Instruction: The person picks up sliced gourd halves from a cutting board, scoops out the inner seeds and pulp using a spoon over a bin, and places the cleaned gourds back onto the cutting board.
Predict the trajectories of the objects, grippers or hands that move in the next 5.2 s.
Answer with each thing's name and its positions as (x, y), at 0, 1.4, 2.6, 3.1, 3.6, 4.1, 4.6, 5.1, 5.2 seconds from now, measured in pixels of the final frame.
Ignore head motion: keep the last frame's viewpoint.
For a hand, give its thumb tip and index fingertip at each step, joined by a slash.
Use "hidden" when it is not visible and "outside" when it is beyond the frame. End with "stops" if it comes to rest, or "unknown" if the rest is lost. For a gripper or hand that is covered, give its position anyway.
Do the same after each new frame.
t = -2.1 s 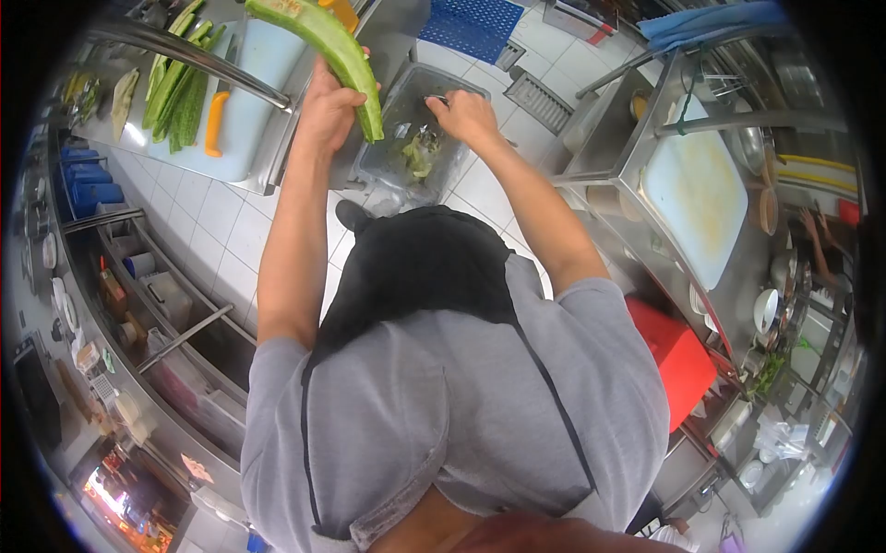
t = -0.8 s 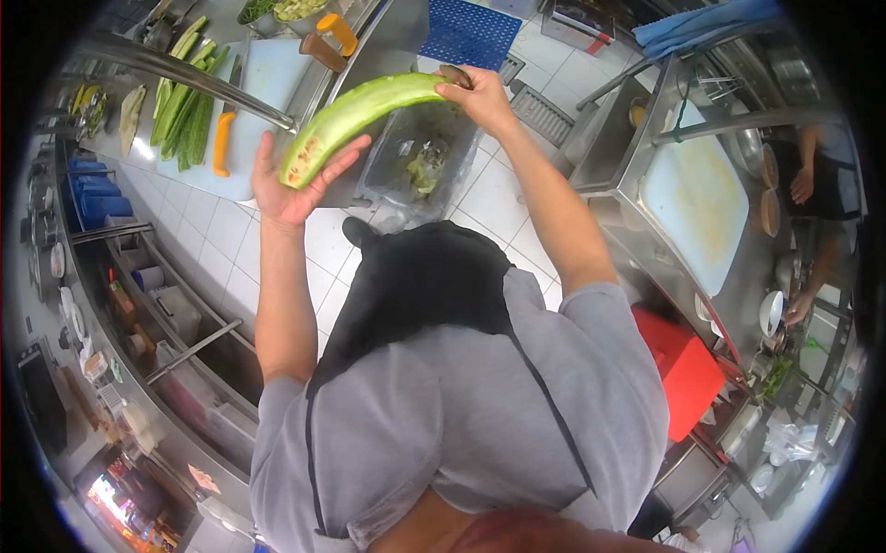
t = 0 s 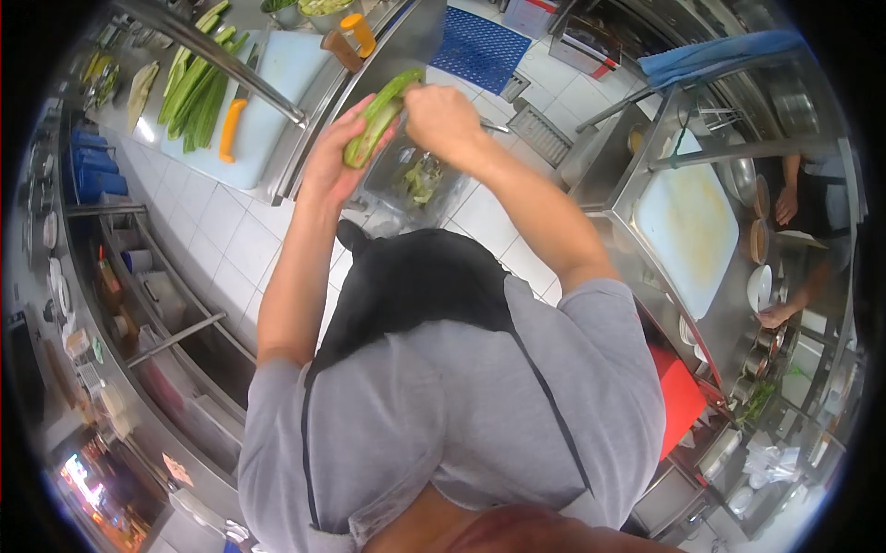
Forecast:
metal spoon: (478, 122) (482, 136) (469, 153) (472, 120) (473, 106) (479, 118) (459, 132) (466, 128) (496, 107)
long curved green gourd half: (382, 113) (408, 103) (379, 87) (378, 94) (393, 86) (405, 82) (409, 87) (413, 92) (413, 93)
left hand: (362, 118)/(378, 99) (386, 101)/(408, 93) (350, 99)/(363, 85) (354, 103)/(366, 87) (378, 90)/(385, 79) (374, 91)/(390, 79) (377, 93)/(395, 78) (389, 96)/(405, 81) (393, 95)/(408, 80)
right hand: (416, 118)/(419, 108) (400, 140)/(415, 135) (425, 150)/(447, 141) (448, 109)/(451, 107) (405, 118)/(406, 116) (420, 114)/(422, 112) (391, 136)/(394, 131) (424, 124)/(425, 122) (431, 110)/(434, 107)

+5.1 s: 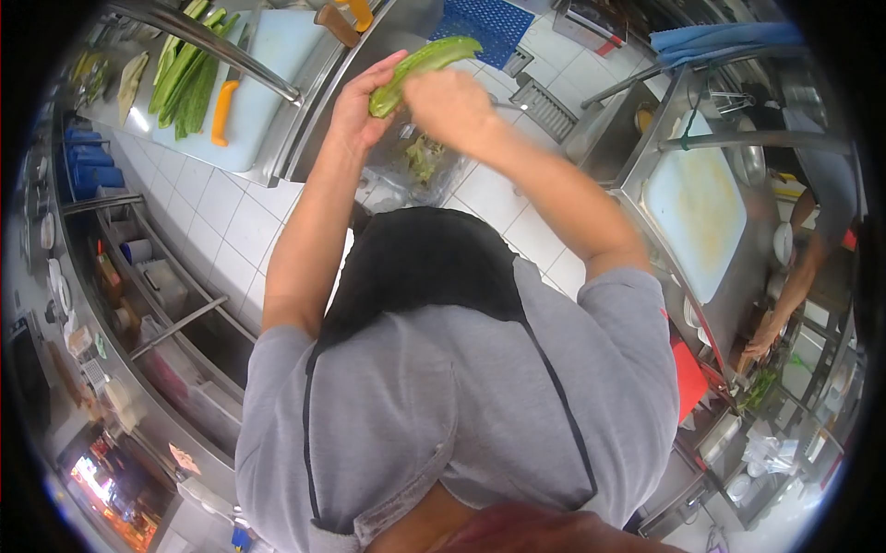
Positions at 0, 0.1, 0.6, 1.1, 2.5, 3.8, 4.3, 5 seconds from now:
metal spoon: (471, 102) (503, 81) (473, 127) (481, 123) (484, 126) (433, 136) (396, 150) (402, 151)
long curved green gourd half: (414, 65) (414, 66) (405, 56) (391, 44) (392, 25) (106, 129) (144, 57) (186, 41)
short green gourd half: hidden hidden hidden hidden hidden (124, 109) (145, 92) (168, 77)
left hand: (388, 70)/(405, 54) (393, 69)/(408, 53) (383, 64)/(391, 48) (347, 73)/(367, 50) (323, 62)/(356, 38) (96, 163)/(108, 141) (130, 78)/(138, 68) (159, 57)/(160, 54)
right hand: (426, 98)/(427, 96) (433, 84)/(436, 81) (402, 123)/(406, 122) (441, 120)/(455, 115) (439, 130)/(467, 124) (406, 131)/(431, 140) (379, 150)/(399, 154) (383, 152)/(404, 159)

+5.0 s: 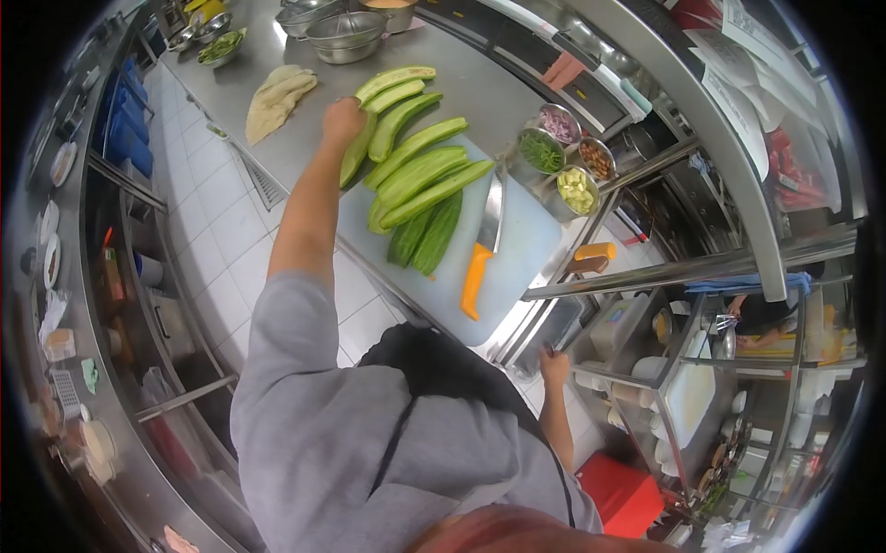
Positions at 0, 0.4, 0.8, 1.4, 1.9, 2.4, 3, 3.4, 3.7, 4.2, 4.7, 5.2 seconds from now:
metal spoon: (551, 351) (547, 366) (554, 356) (556, 328) (610, 331) (662, 323) (656, 327) (652, 343) (632, 340) (625, 338) (628, 353) (620, 349)
long slender green gourd half: (393, 94) (401, 95) (385, 58) (266, 255) (592, 371) (605, 342) (603, 339) (592, 345) (584, 350) (591, 339) (584, 352) (592, 343)
left hand: (361, 112)/(358, 105) (376, 112)/(370, 104) (365, 88)/(355, 80) (261, 289)/(268, 242) (594, 393)/(591, 353) (624, 339)/(620, 320) (630, 325)/(628, 314) (617, 327)/(617, 320) (609, 327)/(610, 329) (604, 354)/(604, 323) (602, 353)/(608, 329) (603, 343)/(600, 329)
right hand: (539, 349)/(547, 355) (538, 365)/(545, 374) (544, 355)/(552, 364) (546, 330)/(553, 331) (605, 329)/(604, 328) (657, 315)/(655, 312) (631, 328)/(633, 319) (622, 346)/(625, 337) (615, 342)/(616, 333) (613, 345)/(617, 332) (613, 354)/(611, 346) (609, 342)/(607, 338)

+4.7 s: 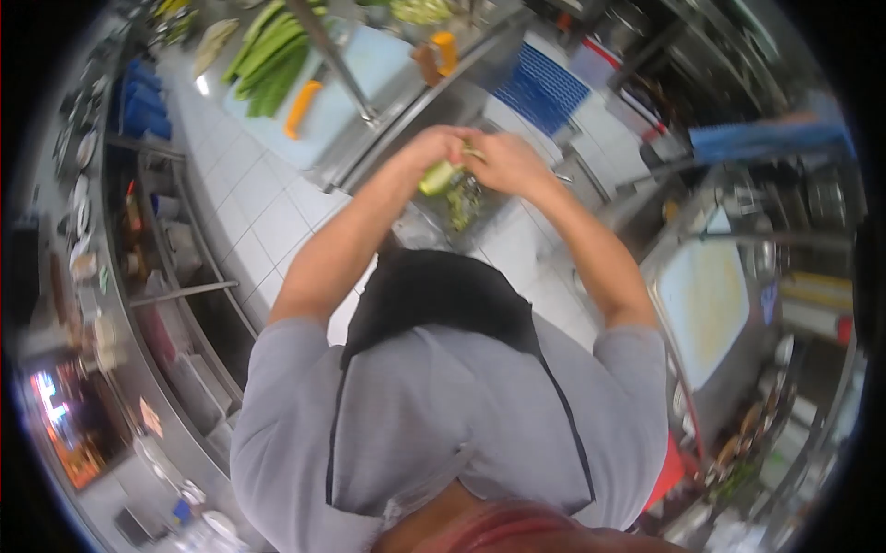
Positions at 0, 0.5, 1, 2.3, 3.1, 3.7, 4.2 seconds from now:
metal spoon: (512, 165) (515, 169) (518, 178) (504, 149) (492, 164) (510, 181) (514, 180)
long slender green gourd half: (448, 169) (454, 154) (451, 120) (457, 120) (467, 128) (483, 123) (458, 107)
left hand: (455, 159)/(486, 139) (448, 142)/(463, 135) (436, 129)/(442, 113) (435, 136)/(447, 112) (435, 110)/(462, 113) (448, 118)/(466, 109) (418, 110)/(436, 102)
right hand: (470, 158)/(481, 155) (480, 151)/(487, 153) (483, 162)/(498, 161) (476, 137)/(478, 130) (453, 143)/(464, 144) (437, 162)/(454, 159) (487, 171)/(497, 169)

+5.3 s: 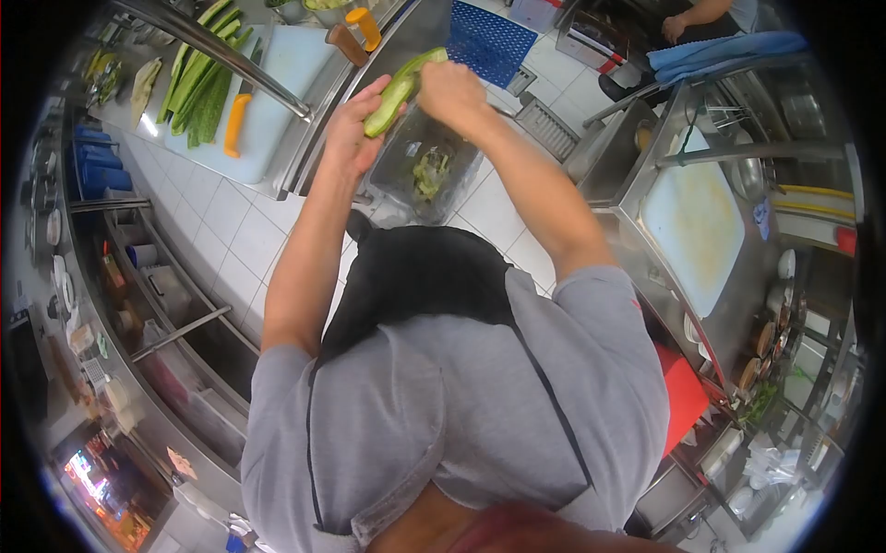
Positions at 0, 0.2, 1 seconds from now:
metal spoon: (468, 97) (471, 111) (456, 124)
right hand: (422, 91)/(428, 87) (408, 107)/(414, 99) (394, 125)/(395, 121)

